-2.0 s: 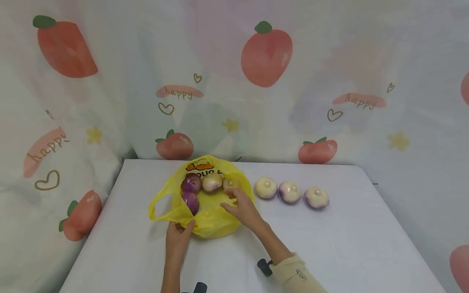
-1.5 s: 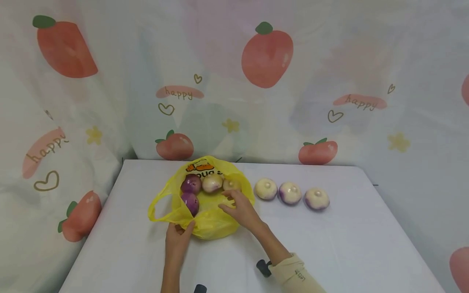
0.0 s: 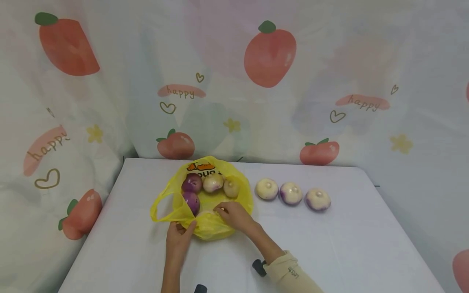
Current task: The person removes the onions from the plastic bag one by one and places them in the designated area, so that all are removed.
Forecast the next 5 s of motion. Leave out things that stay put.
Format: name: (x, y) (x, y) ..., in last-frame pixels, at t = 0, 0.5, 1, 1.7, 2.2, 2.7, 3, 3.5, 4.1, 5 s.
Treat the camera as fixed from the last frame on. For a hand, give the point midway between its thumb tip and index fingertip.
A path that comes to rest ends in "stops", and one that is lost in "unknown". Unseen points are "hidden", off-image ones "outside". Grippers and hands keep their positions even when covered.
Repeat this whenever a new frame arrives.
white and purple onion: hidden (205, 221) (206, 222) (211, 216) (212, 211) (216, 211) (218, 210) (223, 207) (225, 205) (220, 205)
right hand: (224, 211) (220, 214) (216, 222) (221, 214) (216, 206) (219, 205) (223, 204) (229, 204) stops

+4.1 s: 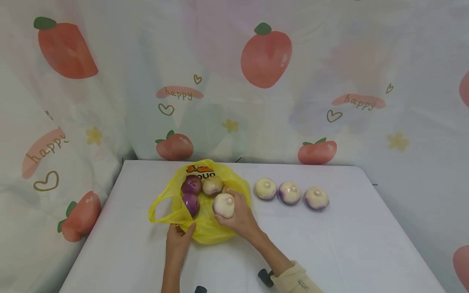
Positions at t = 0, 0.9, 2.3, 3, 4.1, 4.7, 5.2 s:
white and purple onion: (224, 205) (219, 205) (216, 211) (220, 211) (232, 206) (239, 204) (244, 201)
right hand: (230, 203) (227, 203) (225, 210) (230, 210) (243, 206) (251, 205) (256, 203)

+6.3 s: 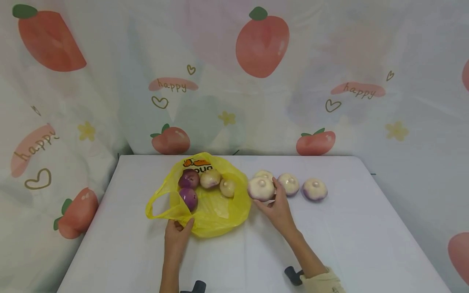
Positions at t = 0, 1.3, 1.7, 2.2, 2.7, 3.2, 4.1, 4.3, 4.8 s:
white and purple onion: (262, 188) (266, 189) (267, 189) (270, 188) (275, 187) (280, 188) (284, 190) (285, 190) (291, 186)
right hand: (273, 189) (277, 190) (278, 190) (281, 189) (286, 189) (293, 190) (295, 193) (296, 192) (302, 189)

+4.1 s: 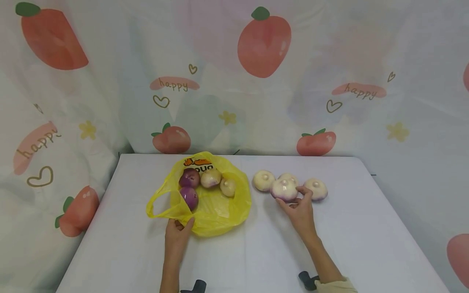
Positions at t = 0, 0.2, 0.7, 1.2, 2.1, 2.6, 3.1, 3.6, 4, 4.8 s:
white and purple onion: (284, 190) (285, 190) (291, 186) (304, 185) (319, 182) (329, 179) (338, 185) (340, 188) (336, 194) (337, 196)
right hand: (296, 193) (296, 192) (302, 189) (314, 186) (329, 184) (341, 182) (350, 186) (351, 192) (347, 195) (349, 197)

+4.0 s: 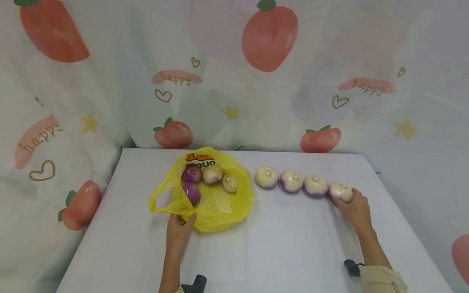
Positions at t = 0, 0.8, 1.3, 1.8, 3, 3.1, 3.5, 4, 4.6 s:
right hand: (351, 193) (353, 196) (357, 192) (355, 185) (321, 176) (319, 176) (312, 174) (299, 174) (289, 174)

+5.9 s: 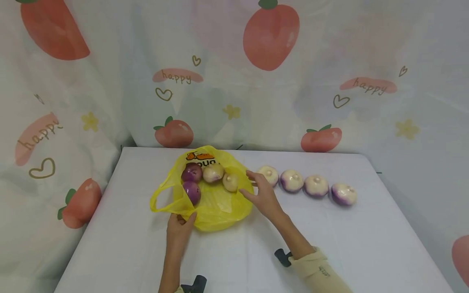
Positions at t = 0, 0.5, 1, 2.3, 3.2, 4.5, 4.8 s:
right hand: (251, 180) (251, 179) (250, 179) (216, 194) (203, 191) (200, 195) (201, 196)

